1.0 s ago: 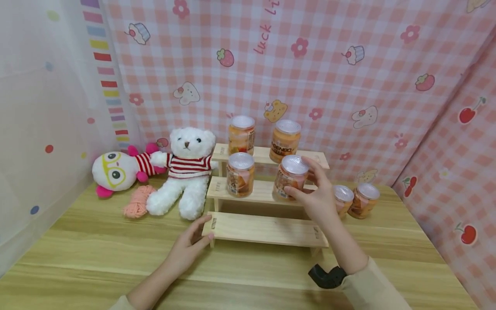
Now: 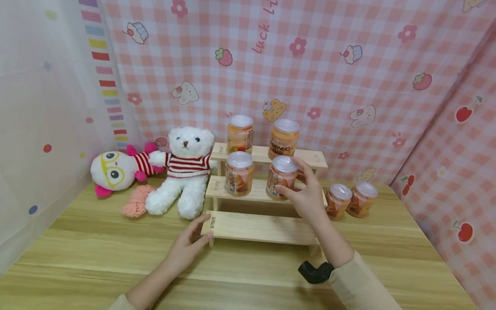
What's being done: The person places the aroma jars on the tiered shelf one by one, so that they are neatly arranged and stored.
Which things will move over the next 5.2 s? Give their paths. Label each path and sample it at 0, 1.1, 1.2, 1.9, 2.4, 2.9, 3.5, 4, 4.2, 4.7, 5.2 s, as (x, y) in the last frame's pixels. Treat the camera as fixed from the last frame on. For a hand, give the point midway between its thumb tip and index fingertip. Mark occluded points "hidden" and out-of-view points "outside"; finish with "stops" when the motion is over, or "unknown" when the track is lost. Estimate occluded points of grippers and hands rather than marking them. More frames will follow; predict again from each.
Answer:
orange aroma jar with clear lid: (361, 200) (361, 200) (361, 200) (361, 200) (361, 200) (361, 200) (362, 199) (363, 200) (366, 201) (369, 203) (369, 206)
right hand: (282, 170) (316, 185) (320, 186) (352, 192) (364, 193) (361, 191) (359, 192) (361, 193) (364, 194) (367, 196) (368, 201)

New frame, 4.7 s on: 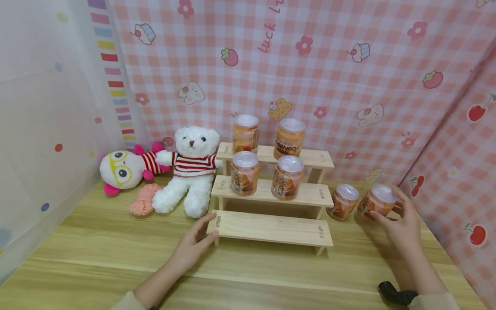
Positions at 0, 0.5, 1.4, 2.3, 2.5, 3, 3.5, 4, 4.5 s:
orange aroma jar with clear lid: (377, 204) (377, 207) (352, 214) (289, 219) (276, 219) (253, 217) (244, 214) stops
right hand: (374, 196) (376, 201) (354, 210) (292, 214) (278, 214) (254, 212) (245, 210) stops

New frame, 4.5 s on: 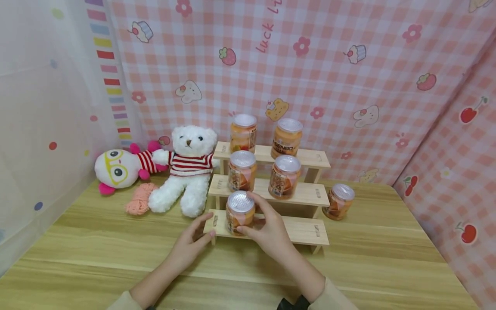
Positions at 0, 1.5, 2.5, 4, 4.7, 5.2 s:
orange aroma jar with clear lid: (339, 201) (339, 201) (339, 201) (339, 201) (342, 202) (350, 204)
right hand: (242, 208) (311, 209) (341, 197) (336, 195) (341, 196) (349, 197)

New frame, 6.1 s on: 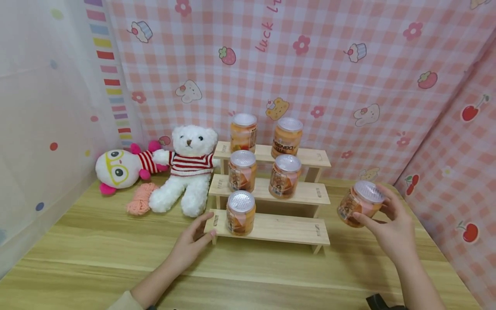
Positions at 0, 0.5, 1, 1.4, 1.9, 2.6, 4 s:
orange aroma jar with clear lid: (360, 204) (348, 206) (323, 211) (302, 215) (289, 216) (283, 217) (283, 217)
right hand: (359, 196) (347, 199) (322, 206) (302, 209) (288, 210) (284, 212) (305, 210)

